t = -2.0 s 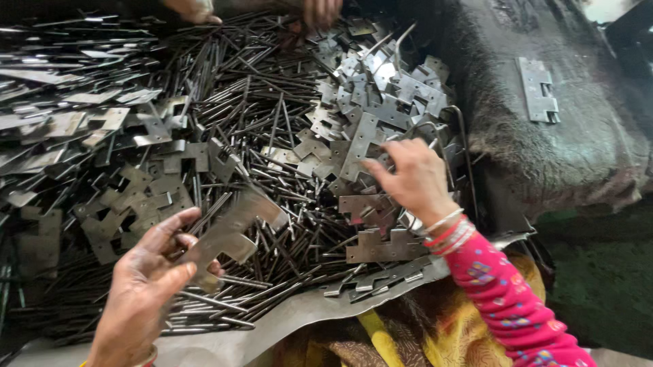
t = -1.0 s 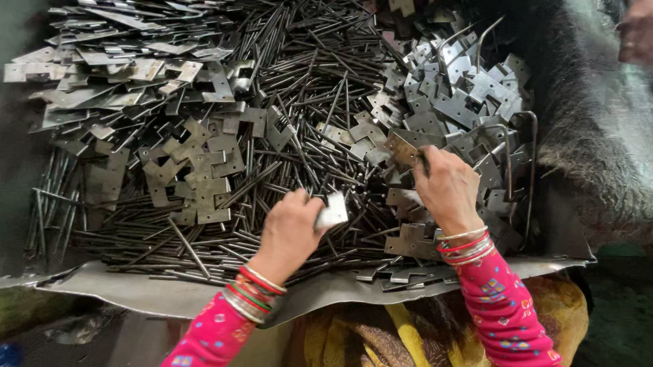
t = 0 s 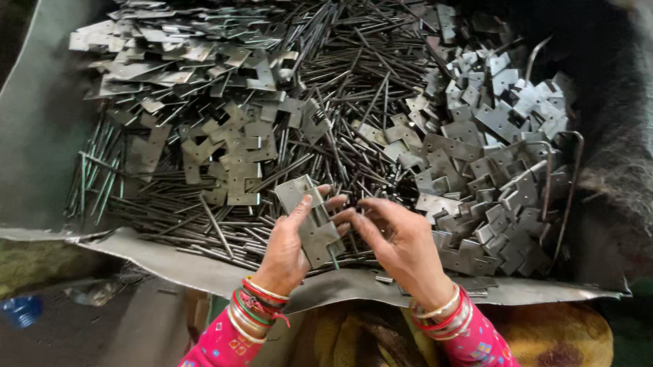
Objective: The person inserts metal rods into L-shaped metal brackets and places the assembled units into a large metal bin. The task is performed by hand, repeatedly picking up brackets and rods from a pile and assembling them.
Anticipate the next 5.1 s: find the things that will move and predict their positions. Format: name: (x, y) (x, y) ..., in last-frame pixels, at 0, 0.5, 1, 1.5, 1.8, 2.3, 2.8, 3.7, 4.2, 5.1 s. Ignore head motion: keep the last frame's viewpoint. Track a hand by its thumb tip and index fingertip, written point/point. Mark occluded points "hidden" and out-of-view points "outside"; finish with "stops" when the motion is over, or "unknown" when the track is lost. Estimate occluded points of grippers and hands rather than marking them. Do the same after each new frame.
notched steel hinge leaf: (304, 219) (456, 168) outside outside outside hidden hidden hidden hidden hidden
notched steel hinge leaf: (317, 228) (464, 174) outside outside outside hidden hidden hidden hidden hidden
notched steel hinge leaf: hidden hidden (244, 166) (201, 148) (190, 156) (324, 209) (324, 204) (257, 208) (287, 223) outside
notched steel hinge leaf: hidden hidden hidden hidden (485, 121) (436, 166) (404, 185) (365, 200) (297, 227) outside
straight steel pin: hidden hidden hidden hidden hidden hidden hidden (277, 208) (311, 223) hidden
notched steel hinge leaf: hidden hidden hidden hidden (278, 170) (278, 170) (278, 170) (278, 170) (278, 170) (301, 181)
left hand: (304, 197)/(331, 191) (252, 181)/(224, 176) (242, 165)/(225, 159) (182, 158)/(182, 154) (180, 178)/(174, 125) (318, 215)/(310, 212) (320, 221)/(315, 210) (260, 182)/(279, 179) (268, 193)/(301, 187) (278, 177)/(268, 172)
right hand: (354, 224)/(357, 205) (480, 192)/(486, 181) outside (456, 156)/(462, 140) (450, 160)/(456, 142) (439, 173)/(442, 160) (399, 204)/(413, 196) (375, 205)/(377, 197) (328, 217)/(334, 207) outside

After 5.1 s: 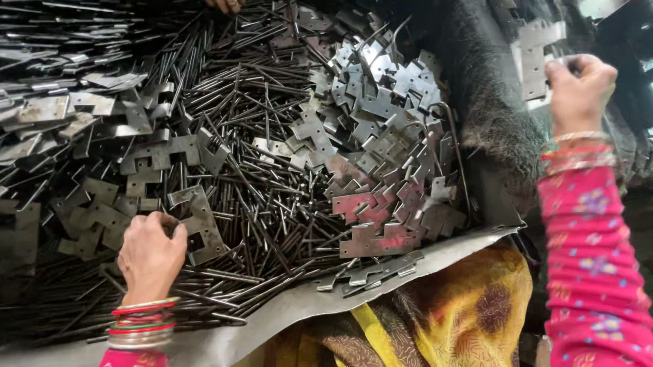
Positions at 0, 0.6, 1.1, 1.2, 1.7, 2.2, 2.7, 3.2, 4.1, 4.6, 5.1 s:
notched steel hinge leaf: (536, 59) (512, 76) hidden hidden hidden hidden hidden hidden hidden hidden hidden
notched steel hinge leaf: (542, 59) (517, 79) hidden hidden hidden hidden hidden hidden hidden hidden hidden
notched steel hinge leaf: (199, 224) (281, 265) (15, 287) (16, 280) (166, 224) (98, 268) (154, 284) (221, 267) (526, 51) hidden hidden
notched steel hinge leaf: hidden hidden (332, 160) (337, 168) (314, 204) (290, 188) (212, 263) (263, 250) (532, 51) hidden hidden
straight steel pin: hidden hidden hidden hidden hidden (151, 236) (223, 252) hidden hidden hidden hidden
notched steel hinge leaf: hidden hidden hidden hidden hidden hidden hidden hidden (63, 244) (57, 297) (137, 204)
left hand: (183, 223)/(170, 222) (278, 294)/(273, 256) (24, 283)/(37, 269) (39, 275)/(41, 253) (177, 225)/(165, 223) (140, 233)/(168, 222) (190, 247)/(219, 224) (128, 252)/(110, 234) (98, 306)/(78, 245) (58, 333)/(78, 276) (157, 211)/(140, 212)
right hand: (548, 67)/(550, 63) (358, 147)/(365, 136) (333, 159)/(334, 154) (343, 151)/(342, 145) (333, 195)/(327, 186) (320, 215)/(320, 190) (245, 287)/(243, 255) (274, 260)/(268, 248) (547, 54)/(557, 45) (258, 222)/(256, 201) (255, 206)/(251, 193)

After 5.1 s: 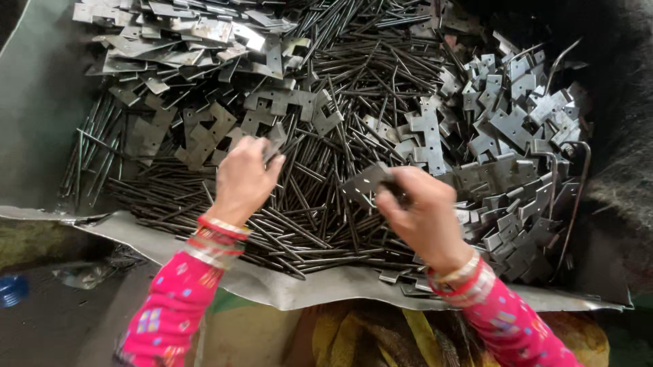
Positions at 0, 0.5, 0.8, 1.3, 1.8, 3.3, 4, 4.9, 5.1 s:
notched steel hinge leaf: (269, 145) (257, 128) (288, 198) (310, 210) (397, 225) hidden hidden hidden hidden
notched steel hinge leaf: (367, 183) (381, 223) (361, 214) (322, 212) (399, 229) hidden hidden hidden hidden
straight steel pin: hidden (284, 172) (303, 205) hidden hidden hidden hidden hidden hidden
notched steel hinge leaf: (325, 112) (325, 112) (325, 112) (325, 112) hidden (287, 126) (280, 125) (322, 210) (346, 217)
notched steel hinge leaf: hidden hidden hidden hidden hidden (448, 200) (438, 199) (332, 215) (352, 218)
straight steel pin: hidden hidden hidden hidden hidden (314, 133) (306, 146) hidden hidden
left hand: (282, 157)/(268, 153) (275, 147)/(278, 147) (303, 177)/(320, 172) (314, 193)/(338, 184) (338, 135)/(332, 113) (298, 134)/(292, 133) (292, 138)/(281, 133) (319, 176)/(344, 177) (331, 167)/(346, 173)
right hand: (382, 190)/(384, 177) (394, 230)/(396, 216) (386, 211)/(379, 196) (352, 228)/(355, 195) (414, 234)/(405, 220) (435, 207)/(445, 191) (469, 208)/(473, 196) (358, 233)/(366, 203) (369, 228)/(363, 216)

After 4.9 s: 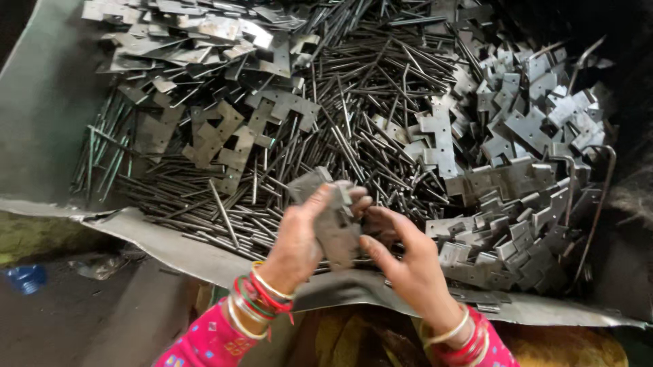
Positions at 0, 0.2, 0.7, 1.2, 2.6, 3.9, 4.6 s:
notched steel hinge leaf: (326, 216) (352, 223) (502, 173) outside hidden hidden hidden
notched steel hinge leaf: (337, 222) (359, 224) (508, 177) outside hidden hidden hidden
notched steel hinge leaf: hidden hidden hidden (222, 144) (257, 156) (399, 200) outside
notched steel hinge leaf: hidden hidden hidden hidden (408, 194) (397, 204) outside
notched steel hinge leaf: (290, 106) (290, 106) (290, 106) (290, 106) (290, 106) hidden (201, 119)
left hand: (323, 182)/(350, 183) (336, 174)/(352, 178) (268, 143)/(260, 138) (208, 131)/(231, 134) (264, 138)/(287, 147) (332, 132)/(320, 108) (195, 138)/(195, 128)
right hand: (363, 241)/(373, 210) (375, 235)/(370, 222) (536, 203)/(540, 188) outside (414, 200)/(417, 187) (399, 223)/(396, 211) outside

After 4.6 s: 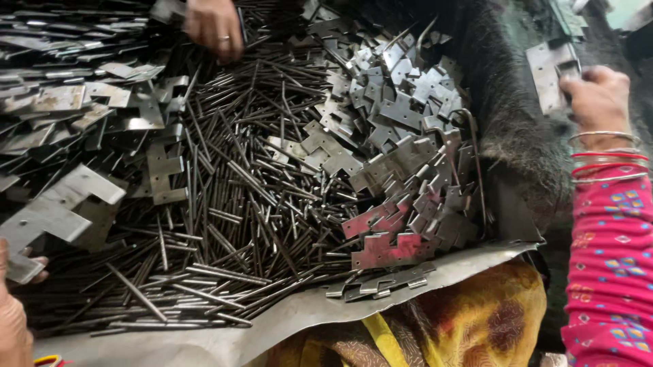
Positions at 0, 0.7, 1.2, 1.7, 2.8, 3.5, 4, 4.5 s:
notched steel hinge leaf: (551, 75) (515, 94) (515, 94) (515, 94) hidden hidden hidden hidden
notched steel hinge leaf: (557, 75) (532, 85) hidden hidden hidden hidden hidden hidden
notched steel hinge leaf: (56, 216) (83, 252) (256, 204) (251, 211) (227, 196) (213, 251) (267, 244) (474, 102)
notched steel hinge leaf: hidden hidden (297, 131) (328, 191) (339, 194) (229, 247) (281, 238) (481, 102)
straight steel pin: hidden hidden hidden hidden hidden (239, 241) (293, 231) hidden
notched steel hinge leaf: (166, 171) (166, 171) (166, 171) (166, 171) (166, 171) (166, 171) (166, 171) (173, 191)
left hand: (46, 245)/(43, 233) (119, 287)/(110, 228) (238, 208)/(246, 196) (237, 214)/(235, 213) (219, 209)/(212, 211) (212, 224)/(241, 212) (186, 203)/(174, 198) (122, 182)/(129, 172)
right hand: (563, 82)/(567, 83) (310, 158)/(332, 150) (322, 142)/(323, 138) (337, 197)/(341, 189) (340, 186)/(341, 181) (249, 255)/(248, 236) (294, 243)/(286, 231) (503, 122)/(499, 121)

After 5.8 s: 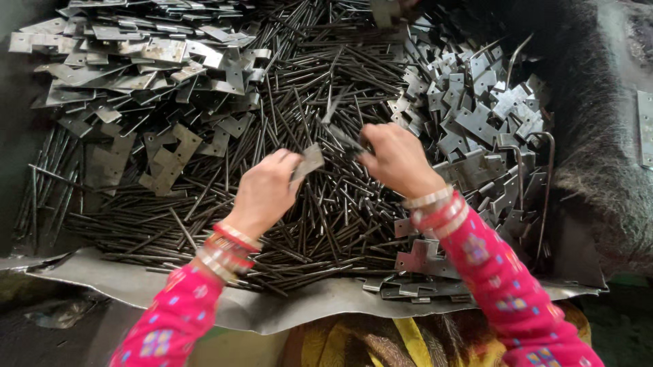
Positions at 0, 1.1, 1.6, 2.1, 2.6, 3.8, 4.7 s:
notched steel hinge leaf: (307, 163) (281, 208) (352, 213) outside outside hidden hidden
notched steel hinge leaf: (345, 139) (291, 209) (354, 214) outside outside hidden hidden
long hooked metal rod: (548, 194) (548, 194) (548, 194) (548, 194) (561, 172) (526, 176) (210, 179)
left hand: (298, 178)/(297, 161) (259, 176)/(299, 178) (295, 207)/(320, 202) (242, 246)/(238, 228) (256, 245)/(250, 228) (240, 221)/(237, 215) (68, 221)/(58, 207)
right hand: (359, 154)/(367, 142) (298, 235)/(304, 220) (367, 227)/(362, 209) outside (539, 209)/(544, 211) (544, 159)/(545, 155) (269, 178)/(253, 160)

